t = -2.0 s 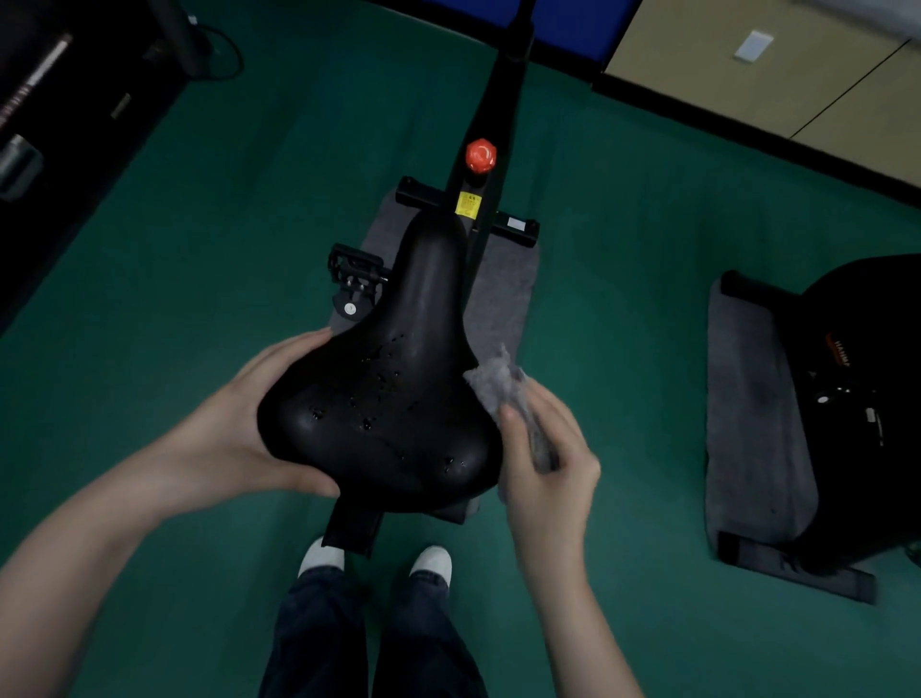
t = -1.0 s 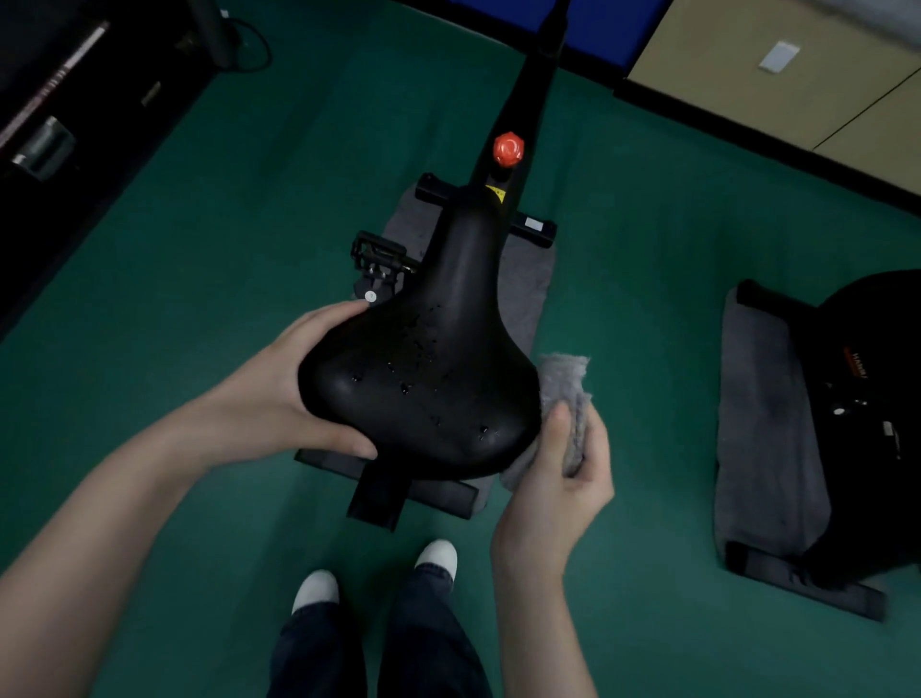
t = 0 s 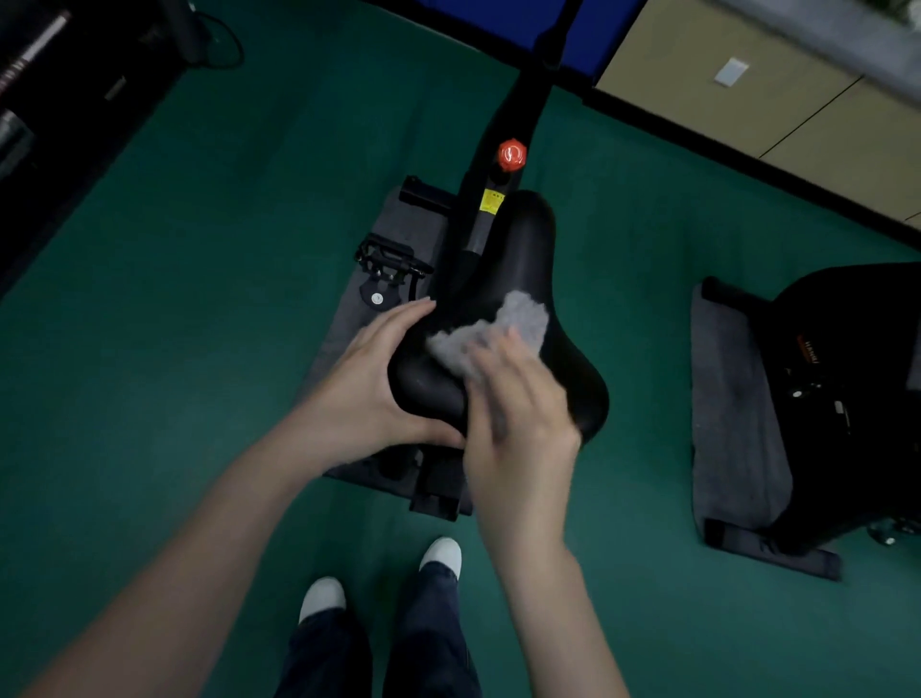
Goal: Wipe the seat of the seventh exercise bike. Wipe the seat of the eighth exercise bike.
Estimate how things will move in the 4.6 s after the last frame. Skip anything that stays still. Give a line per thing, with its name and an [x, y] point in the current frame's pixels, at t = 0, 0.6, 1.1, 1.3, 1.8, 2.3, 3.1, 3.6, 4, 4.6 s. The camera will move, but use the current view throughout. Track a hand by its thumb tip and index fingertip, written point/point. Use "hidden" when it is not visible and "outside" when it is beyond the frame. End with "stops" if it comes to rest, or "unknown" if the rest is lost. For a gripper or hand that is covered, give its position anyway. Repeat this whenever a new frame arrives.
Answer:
grey cleaning cloth: [492, 338] [438, 346] [420, 379] [377, 385] [405, 436] [385, 395] [577, 375] [728, 506] outside outside
left hand: [476, 447]/[445, 297] [457, 448]/[402, 313] [457, 448]/[377, 349] [457, 444]/[383, 373] [493, 449]/[422, 404] [494, 452]/[383, 401] [438, 482]/[378, 372] [455, 469]/[435, 370] [717, 572]/[708, 471] outside
right hand: [485, 382]/[481, 350] [451, 383]/[434, 354] [443, 421]/[418, 404] [389, 401]/[368, 391] [428, 450]/[406, 459] [383, 408]/[366, 398] [573, 392]/[571, 362] [712, 515]/[717, 475] outside outside

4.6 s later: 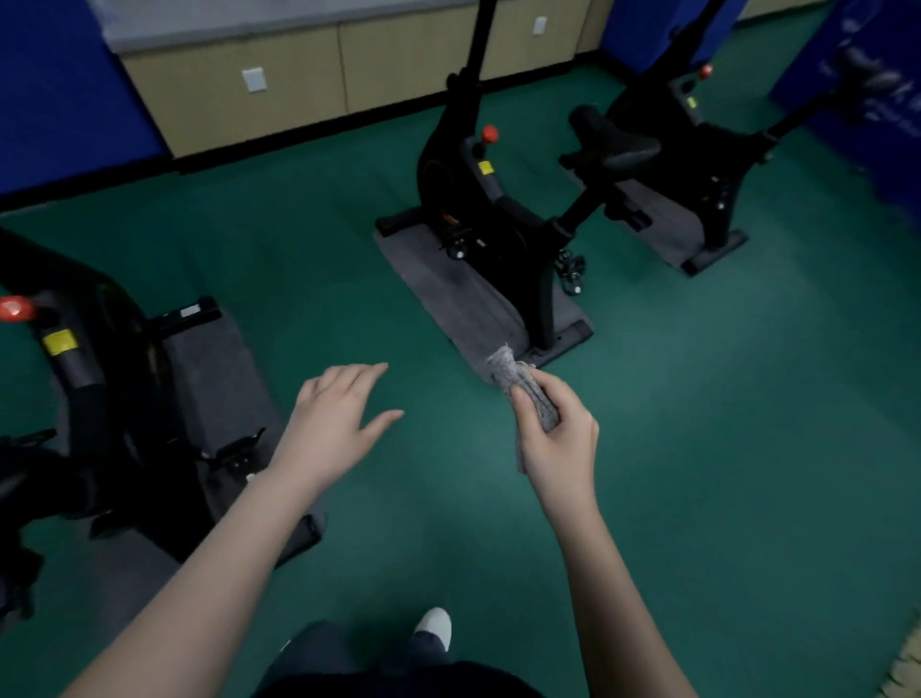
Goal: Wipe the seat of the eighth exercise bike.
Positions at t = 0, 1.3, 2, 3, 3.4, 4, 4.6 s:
grey cleaning cloth: [524, 389] [746, 234] [752, 169] [587, 95] [585, 112] [588, 107] [610, 128]
left hand: [401, 406]/[382, 356] [663, 221]/[649, 195] [673, 170]/[643, 144] [641, 143]/[594, 144] [599, 143]/[589, 138] [595, 143]/[591, 124] [597, 151]/[597, 140]
right hand: [516, 391]/[516, 372] [740, 234]/[740, 227] [747, 168]/[743, 164] [591, 98]/[585, 97] [592, 119]/[585, 118] [588, 106]/[582, 114] [622, 136]/[611, 132]

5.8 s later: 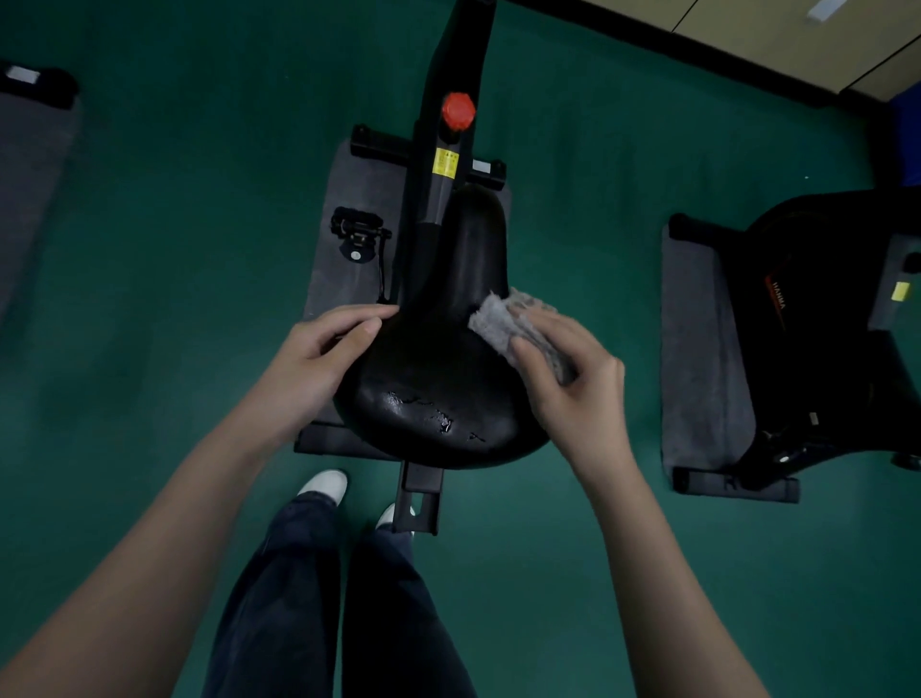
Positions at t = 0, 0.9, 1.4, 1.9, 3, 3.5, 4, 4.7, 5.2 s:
grey cleaning cloth: [515, 328] [550, 336] [592, 401] [575, 402] [462, 401] [361, 354] [319, 362] [322, 369] [495, 421]
left hand: [379, 324]/[402, 308] [374, 319]/[405, 312] [363, 330]/[391, 319] [381, 471]/[378, 324] [373, 450]/[368, 326] [374, 446]/[348, 346] [383, 439]/[345, 371] [380, 443]/[342, 376] [375, 449]/[345, 368]
right hand: [517, 339]/[515, 311] [546, 331]/[528, 322] [591, 416]/[589, 396] [562, 430]/[581, 413] [444, 418]/[461, 398] [360, 371]/[365, 342] [314, 370]/[314, 356] [316, 381]/[312, 367] [481, 445]/[499, 418]

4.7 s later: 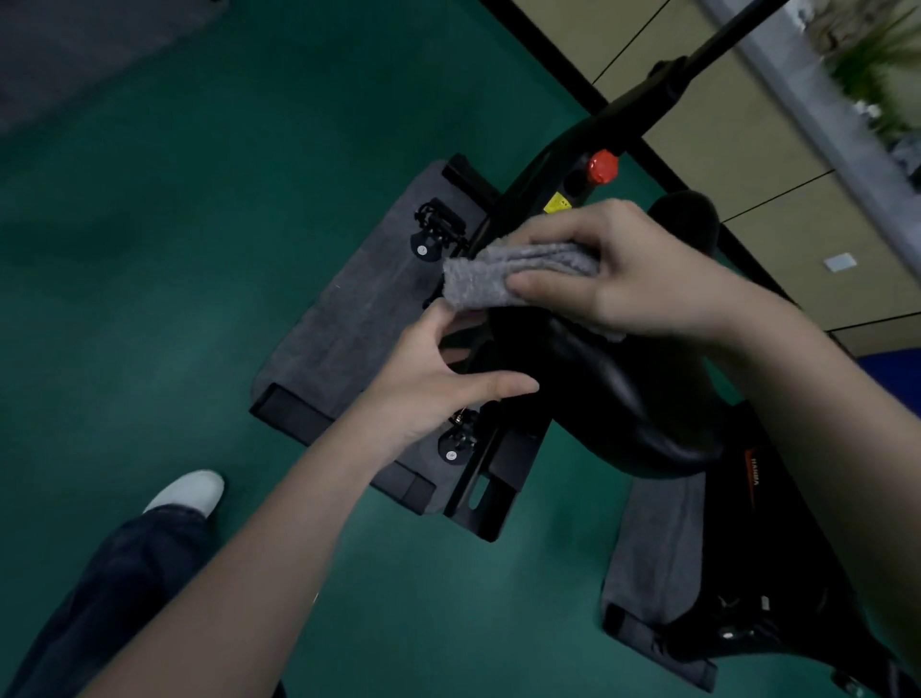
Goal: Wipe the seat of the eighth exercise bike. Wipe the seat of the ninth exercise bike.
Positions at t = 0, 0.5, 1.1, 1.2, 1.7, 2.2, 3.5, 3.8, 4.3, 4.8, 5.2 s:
grey cleaning cloth: [515, 272] [693, 411] [724, 422] [747, 433] outside outside outside outside outside outside outside
left hand: [538, 385]/[501, 301] [532, 388]/[510, 294] [525, 402]/[502, 291] [518, 403]/[511, 297] [723, 557]/[738, 461] outside outside outside outside outside outside
right hand: [509, 279]/[497, 268] [668, 433]/[690, 413] [719, 437]/[732, 419] [749, 446]/[752, 428] outside outside outside outside outside outside outside

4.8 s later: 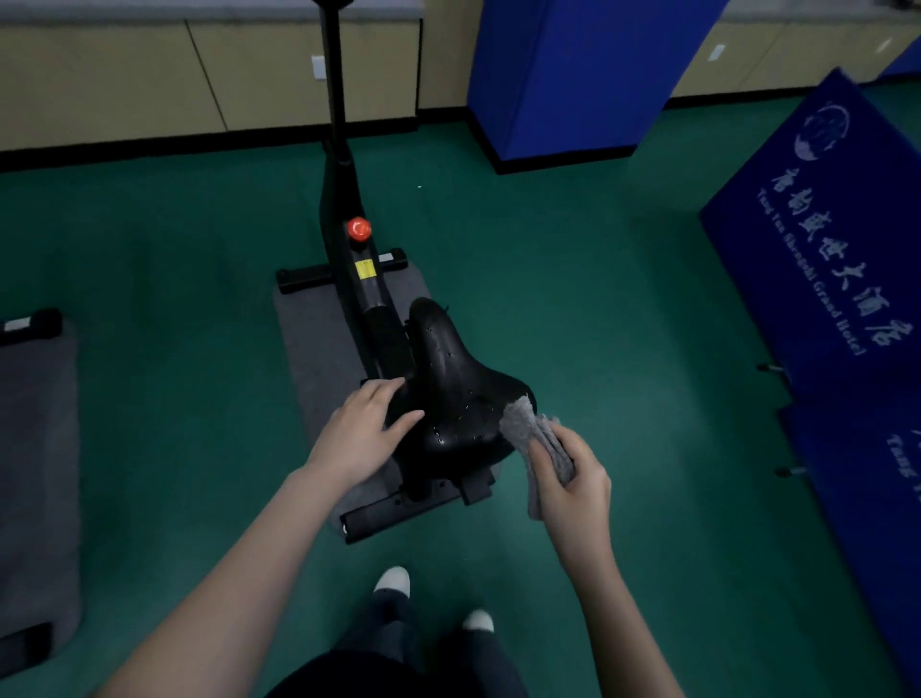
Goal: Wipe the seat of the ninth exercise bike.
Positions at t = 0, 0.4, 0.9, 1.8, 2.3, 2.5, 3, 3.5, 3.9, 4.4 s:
grey cleaning cloth: [535, 440] [499, 330] [399, 320] [475, 344] [507, 373] [494, 367] [540, 385] [539, 390] [506, 396] [471, 406]
left hand: [421, 411]/[402, 374] [418, 368]/[412, 347] [420, 379]/[419, 354] [413, 372]/[421, 355] [411, 386]/[420, 373] [420, 412]/[410, 386] [452, 474]/[408, 392] [450, 473]/[414, 396] [452, 469]/[407, 398] [453, 466]/[404, 396]
right hand: [529, 443]/[531, 424] [497, 337]/[492, 320] [411, 328]/[398, 322] [469, 347]/[479, 360] [502, 378]/[492, 375] [488, 367]/[480, 363] [538, 390]/[533, 379] [539, 399]/[534, 388] [508, 415]/[503, 395] [484, 430]/[465, 408]

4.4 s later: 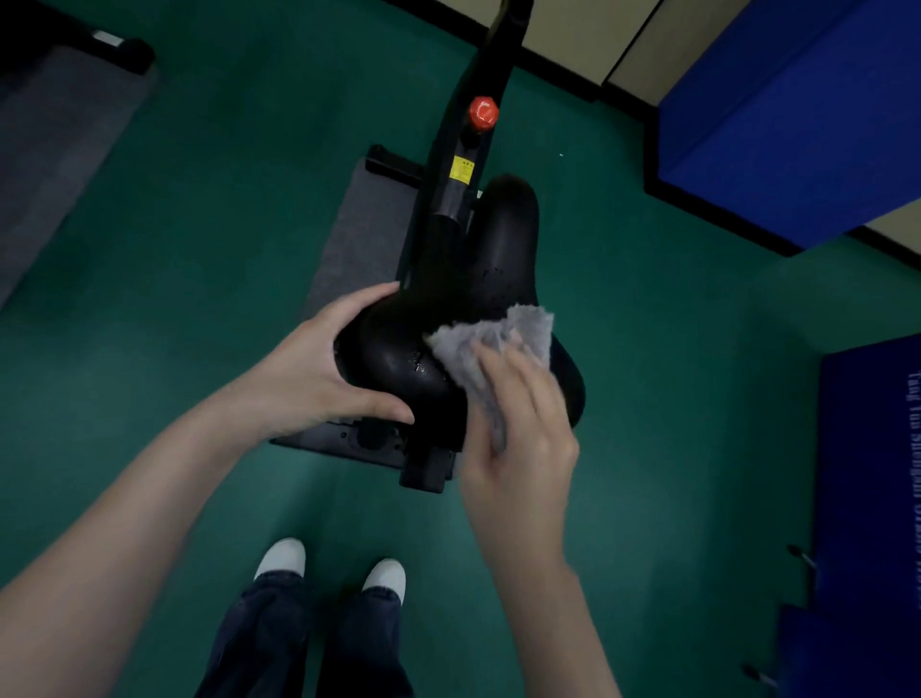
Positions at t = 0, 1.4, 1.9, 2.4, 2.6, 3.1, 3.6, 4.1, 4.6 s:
grey cleaning cloth: [492, 353] [502, 256] [423, 251] [498, 357] [555, 401] [514, 395] [434, 364] [393, 386] [375, 425]
left hand: [410, 419]/[407, 283] [410, 419]/[408, 280] [412, 416]/[390, 275] [424, 436]/[368, 287] [426, 439]/[370, 289] [411, 439]/[367, 294] [416, 431]/[346, 328] [446, 442]/[353, 361] [454, 439]/[366, 367]
right hand: [488, 398]/[481, 349] [496, 270]/[511, 240] [418, 275]/[401, 254] [490, 385]/[493, 351] [542, 418]/[561, 387] [498, 415]/[513, 388] [452, 403]/[424, 380] [411, 417]/[388, 409] [389, 471]/[380, 442]

